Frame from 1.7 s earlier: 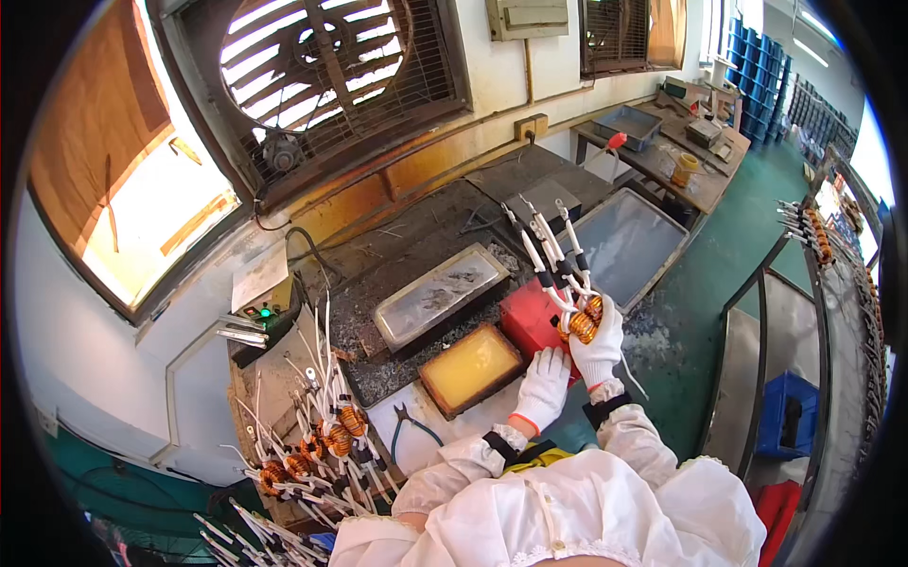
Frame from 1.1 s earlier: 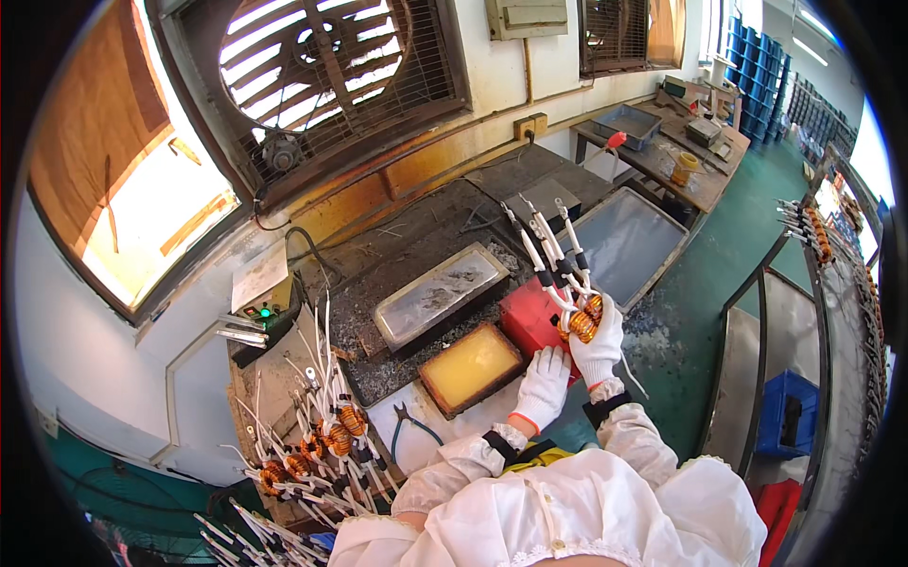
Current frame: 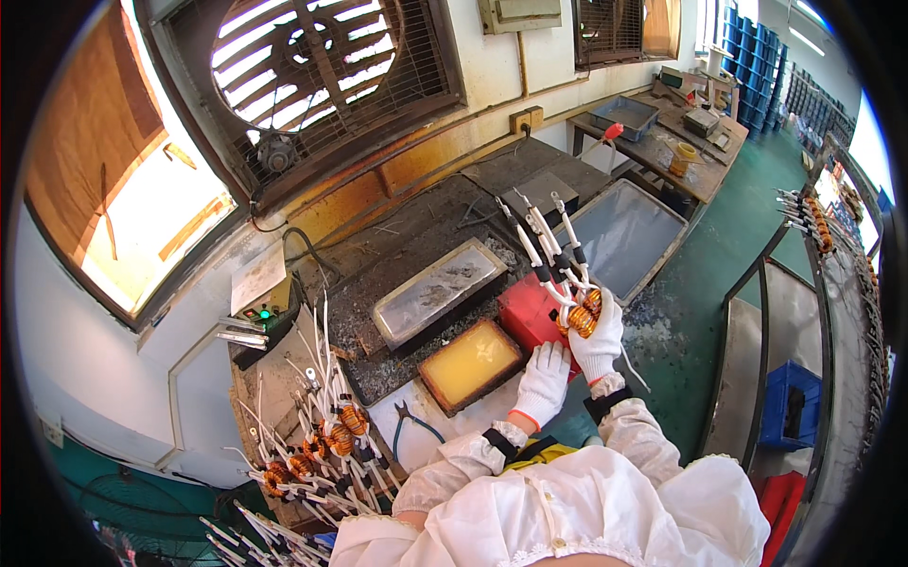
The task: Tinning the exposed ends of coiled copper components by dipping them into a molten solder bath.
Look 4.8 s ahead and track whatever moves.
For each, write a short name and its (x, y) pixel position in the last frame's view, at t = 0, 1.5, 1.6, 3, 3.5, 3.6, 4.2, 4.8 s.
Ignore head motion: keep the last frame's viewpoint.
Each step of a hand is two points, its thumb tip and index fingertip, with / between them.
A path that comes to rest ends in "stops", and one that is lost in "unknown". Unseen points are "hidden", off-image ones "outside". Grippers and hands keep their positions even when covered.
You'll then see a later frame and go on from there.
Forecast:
pair of copper coils with white leads: (585, 313) (586, 314) (586, 314) (681, 307) (744, 311) (753, 309) (809, 302) (831, 290)
left hand: (563, 380)/(563, 349) (560, 371)/(559, 347) (555, 362)/(553, 341) (664, 300)/(676, 298) (730, 311)/(739, 313) (738, 308)/(747, 311) (796, 305)/(805, 311) (794, 312)/(797, 320)
right hand: (576, 321)/(606, 289) (576, 323)/(608, 291) (576, 323)/(608, 291) (696, 308)/(711, 285) (757, 311)/(767, 292) (766, 304)/(775, 286) (812, 300)/(819, 281) (828, 300)/(831, 280)

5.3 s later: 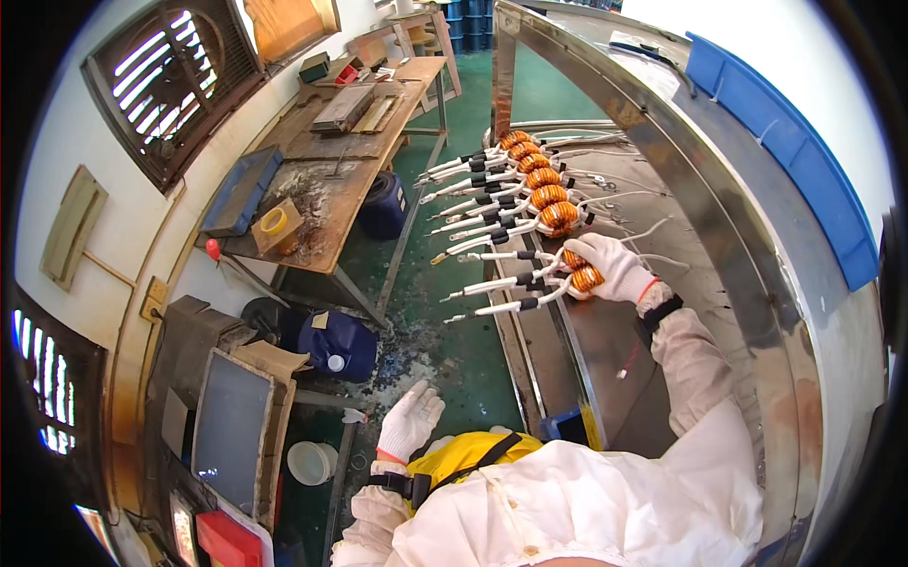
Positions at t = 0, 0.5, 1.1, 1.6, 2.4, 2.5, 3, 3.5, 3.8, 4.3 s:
pair of copper coils with white leads: (582, 269) (577, 249) (576, 250) (576, 250) hidden hidden hidden hidden hidden hidden
left hand: (413, 394)/(426, 383) (398, 408)/(407, 399) (400, 513)/(405, 511) (387, 532)/(391, 528) outside outside outside outside outside outside
right hand: (581, 288)/(570, 246) (587, 271)/(589, 222) (570, 331)/(558, 306) (417, 456)/(398, 455) outside outside (258, 559)/(257, 561) (255, 561)/(254, 559) outside outside

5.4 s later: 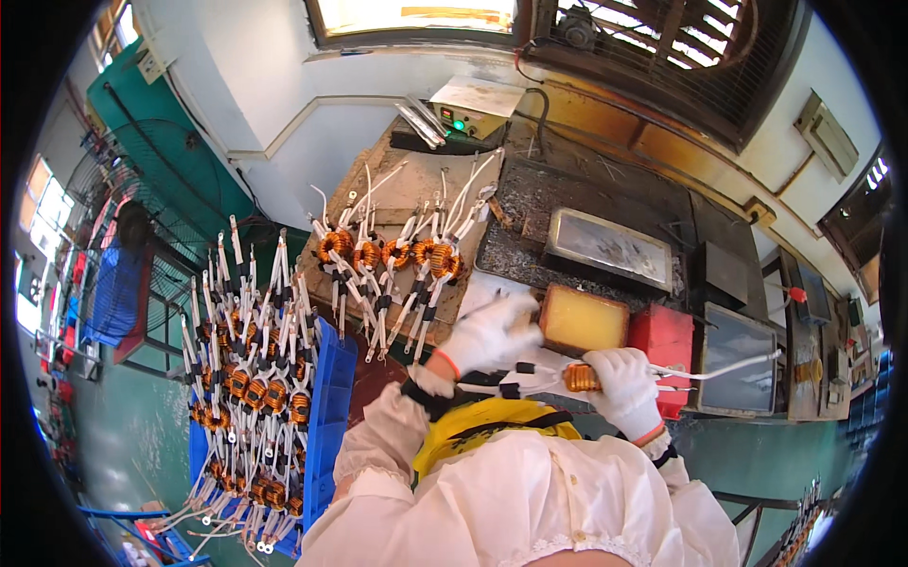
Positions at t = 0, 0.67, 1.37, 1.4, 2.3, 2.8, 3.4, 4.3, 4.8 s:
copper coil with white leads: (583, 377) (623, 401) (660, 382) (662, 380) (680, 359) (672, 357) stops
copper coil with white leads: (443, 259) (435, 251) (647, 300) (657, 305) (682, 338) (680, 335) stops
left hand: (534, 336)/(530, 304) (444, 255)/(419, 248) (627, 315)/(617, 285) (641, 323)/(631, 292) (655, 378)/(664, 321) (606, 370)/(608, 358) (600, 335)/(607, 323) (609, 351)/(592, 337) (629, 338)/(630, 325)
right hand: (592, 386)/(591, 361) (623, 417)/(632, 386) (654, 397)/(661, 368) (655, 396)/(662, 367) (662, 367)/(685, 310) (664, 364)/(678, 317) (663, 364)/(677, 319) stops

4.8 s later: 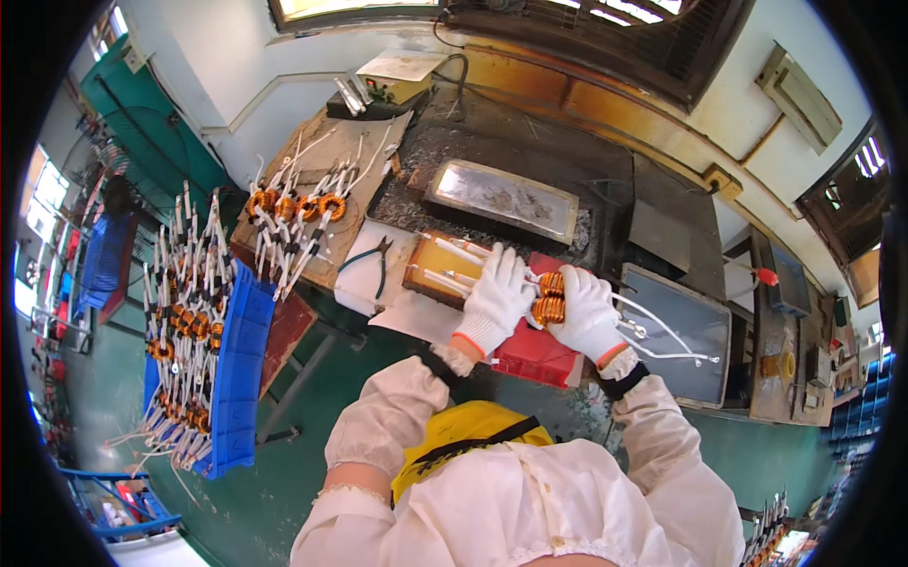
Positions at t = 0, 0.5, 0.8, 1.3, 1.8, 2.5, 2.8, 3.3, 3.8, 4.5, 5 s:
copper coil with white leads: (549, 309) (555, 311) (557, 310) (554, 311) (553, 309) (560, 313) (563, 307) (568, 285) (566, 275) (560, 270) (557, 268)
copper coil with white leads: (552, 285) (560, 287) (562, 286) (560, 287) (558, 285) (566, 289) (572, 285) (582, 271) (583, 263) (578, 261) (576, 259)
left hand: (519, 293)/(520, 279) (532, 296)/(529, 280) (534, 298)/(533, 290) (534, 299)/(531, 280) (531, 300)/(531, 288) (538, 296)/(538, 282) (553, 285)/(558, 263) (562, 267)/(567, 259) (563, 260)/(570, 255) (556, 258)/(567, 254) (553, 257)/(569, 251)

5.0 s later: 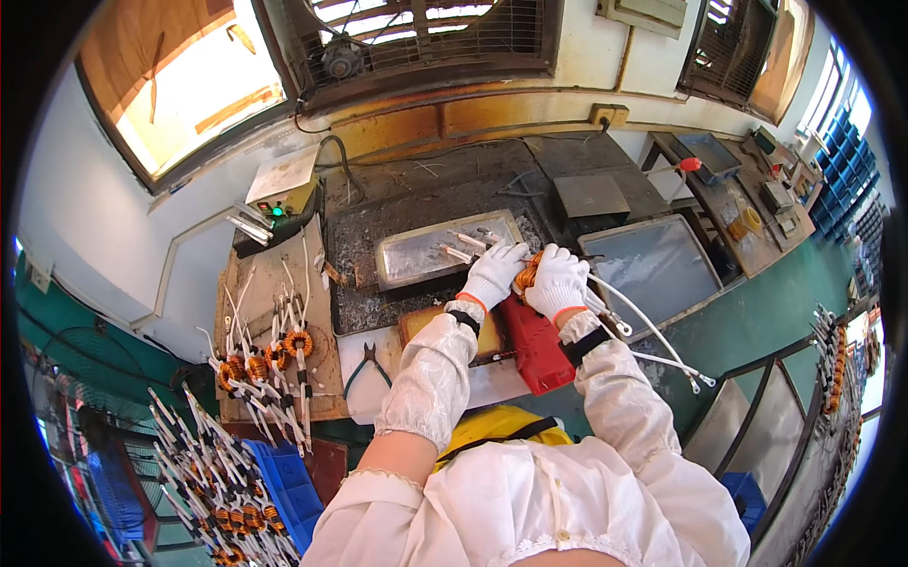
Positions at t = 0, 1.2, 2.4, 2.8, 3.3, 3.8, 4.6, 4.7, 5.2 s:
copper coil with white leads: (525, 279) (522, 277) (523, 280) (531, 282) (550, 301) (556, 312) (579, 335) (584, 341) (585, 344)
copper coil with white leads: (536, 262) (534, 261) (535, 263) (542, 265) (558, 283) (565, 292) (595, 314) (600, 322) (600, 324)
left hand: (516, 273)/(525, 259) (517, 272)/(524, 263) (512, 278)/(524, 263) (518, 279)/(525, 265) (537, 293)/(539, 283) (535, 328)/(536, 306) (551, 394)/(548, 381) stops
right hand: (532, 280)/(552, 258) (527, 280)/(551, 257) (530, 279)/(549, 258) (535, 287)/(556, 262) (554, 312)/(575, 283) (558, 322)/(581, 278) (576, 340)/(611, 304) (575, 345)/(614, 311) (576, 345)/(617, 314)

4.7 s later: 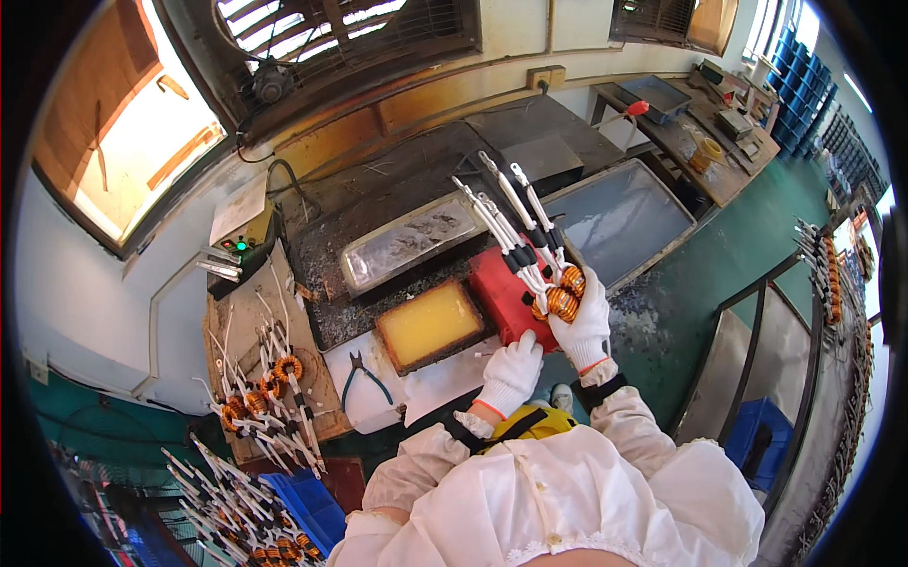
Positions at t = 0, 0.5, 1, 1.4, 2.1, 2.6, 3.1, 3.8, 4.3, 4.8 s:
copper coil with white leads: (562, 303) (564, 306) (564, 301) (560, 297) (566, 284) stops
left hand: (540, 365)/(534, 353) (538, 363)/(533, 356) (539, 364)/(534, 359) (526, 396)/(520, 380) (297, 467)/(257, 466) (295, 490)/(277, 492) stops
right hand: (554, 309)/(585, 267) (555, 309)/(589, 270) (558, 303)/(586, 266) (558, 299)/(585, 263) (563, 292)/(589, 254) stops

